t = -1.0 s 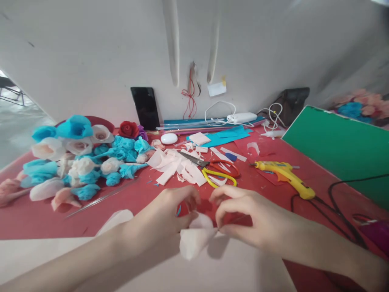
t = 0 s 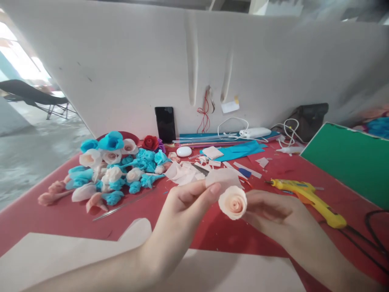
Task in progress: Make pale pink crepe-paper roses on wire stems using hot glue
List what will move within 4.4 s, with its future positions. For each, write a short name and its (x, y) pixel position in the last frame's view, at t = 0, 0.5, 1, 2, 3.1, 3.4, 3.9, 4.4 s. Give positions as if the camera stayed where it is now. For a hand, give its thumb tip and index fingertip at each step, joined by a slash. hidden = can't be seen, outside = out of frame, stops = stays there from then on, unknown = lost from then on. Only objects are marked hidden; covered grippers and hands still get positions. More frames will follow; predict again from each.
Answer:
pale pink paper rose on wire stem: (233, 203) (244, 200) (242, 204) (236, 194) (245, 203) (243, 201) (243, 202) (241, 199)
pale pink crepe-paper petal: (221, 179) (226, 187) (231, 190) (226, 190) (235, 190) (232, 191) (229, 196) (230, 199)
left hand: (222, 185)/(226, 214) (229, 196)/(252, 198) (239, 215)/(252, 203) (238, 210)/(238, 223) (235, 208)/(266, 207) (236, 208)/(269, 208) (247, 221)/(251, 234) (246, 220)/(239, 239)
right hand: (236, 211)/(235, 214) (231, 220)/(231, 224) (232, 221)/(230, 222) (234, 223)/(229, 221) (235, 225)/(229, 221) (235, 225)/(232, 221) (233, 226)/(228, 218) (232, 219)/(223, 205)

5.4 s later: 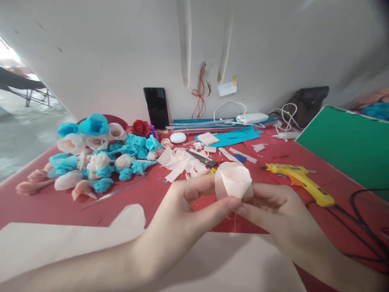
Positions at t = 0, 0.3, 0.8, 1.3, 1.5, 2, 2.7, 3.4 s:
pale pink paper rose on wire stem: (235, 180) (235, 180) (235, 174) (233, 178) (233, 180) (232, 181) (223, 209) (227, 219)
pale pink crepe-paper petal: (224, 180) (222, 181) (227, 183) (235, 181) (235, 183) (235, 185) (226, 211) (229, 220)
left hand: (240, 196)/(239, 211) (239, 196)/(236, 208) (223, 173)/(240, 179) (240, 206)/(250, 203) (241, 208)/(248, 212) (239, 207)/(243, 213) (227, 213)/(243, 216) (235, 223)/(248, 221)
right hand: (223, 211)/(215, 195) (225, 209)/(217, 191) (234, 196)/(234, 207) (234, 200)/(231, 212) (233, 201)/(232, 217) (233, 202)/(229, 216) (239, 220)/(238, 224) (240, 225)/(238, 231)

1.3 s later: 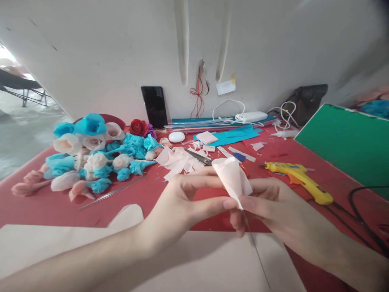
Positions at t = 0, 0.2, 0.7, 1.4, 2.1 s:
pale pink paper rose on wire stem: (232, 177) (231, 179) (230, 180) (221, 209) (226, 219)
pale pink crepe-paper petal: (233, 180) (233, 182) (233, 184) (224, 211) (228, 220)
left hand: (239, 205)/(248, 202) (239, 207)/(247, 211) (238, 206)/(241, 212) (226, 212)/(242, 215) (233, 222)/(246, 220)
right hand: (232, 199)/(230, 212) (231, 200)/(230, 217) (231, 201)/(227, 215) (237, 220)/(236, 223) (239, 225)/(237, 230)

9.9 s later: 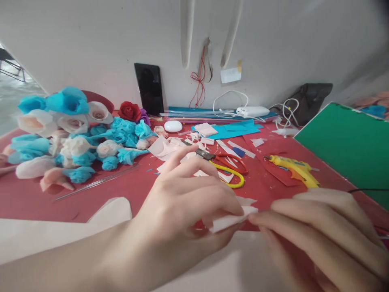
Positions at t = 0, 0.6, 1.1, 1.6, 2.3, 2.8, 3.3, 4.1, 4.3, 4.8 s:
pale pink paper rose on wire stem: (229, 218) (226, 218) (224, 208) (224, 213) (228, 195) (227, 188) (223, 178) (221, 184) (219, 185) (213, 185)
pale pink crepe-paper petal: (231, 219) (228, 218) (227, 210) (227, 215) (233, 199) (229, 191) (226, 180) (223, 186) (222, 187) (215, 187)
left hand: (226, 211)/(236, 220) (226, 207)/(236, 218) (228, 209)/(238, 217) (233, 217)/(246, 210) (248, 226)/(256, 230) (242, 212)/(255, 211) (235, 196)/(241, 193) (240, 206)/(245, 212) (240, 209)/(243, 215) (237, 203)/(237, 214)
right hand: (268, 233)/(257, 223) (263, 218)/(252, 219) (239, 214)/(238, 203) (230, 214)/(227, 209) (239, 215)/(238, 221) (237, 200)/(230, 213) (254, 176)/(260, 189) (259, 210)/(243, 206) (261, 214)/(242, 209) (260, 208)/(243, 207)

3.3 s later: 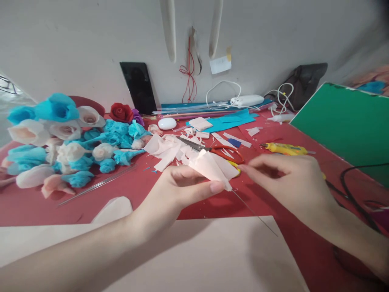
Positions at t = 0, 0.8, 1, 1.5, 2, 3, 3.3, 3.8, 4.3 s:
pale pink paper rose on wire stem: (213, 168) (211, 174) (209, 176) (203, 175) (207, 181) (215, 192) stops
pale pink crepe-paper petal: (216, 170) (213, 176) (212, 177) (206, 177) (209, 182) (217, 193) stops
left hand: (224, 184)/(231, 180) (230, 193)/(234, 197) (230, 195)/(232, 200) (227, 191)/(227, 201) (235, 201)/(238, 211) (230, 199)/(233, 196) (229, 199)/(231, 198) (225, 199)/(229, 196) (225, 198)/(227, 198)
right hand: (247, 164)/(253, 176) (249, 195)/(232, 192) (250, 198)/(231, 196) (249, 193)/(232, 193) (232, 200)/(232, 195) (246, 193)/(244, 204) (243, 195)/(242, 204) (239, 196)/(237, 201) (237, 196)/(233, 205)

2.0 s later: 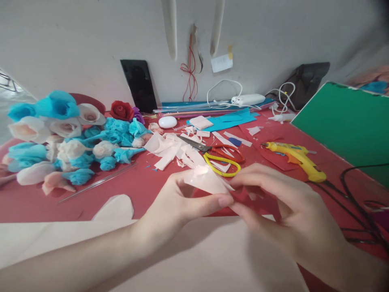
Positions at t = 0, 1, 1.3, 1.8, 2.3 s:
pale pink paper rose on wire stem: (208, 179) (216, 191) stops
pale pink crepe-paper petal: (210, 181) (218, 192) stops
left hand: (236, 200)/(239, 209) (230, 198)/(234, 195) (229, 198)/(231, 196) (226, 197)/(230, 195) (226, 197)/(227, 197)
right hand: (233, 199)/(232, 194) (246, 192)/(245, 203) (244, 194)/(243, 203) (240, 195)/(238, 200) (237, 194)/(234, 204)

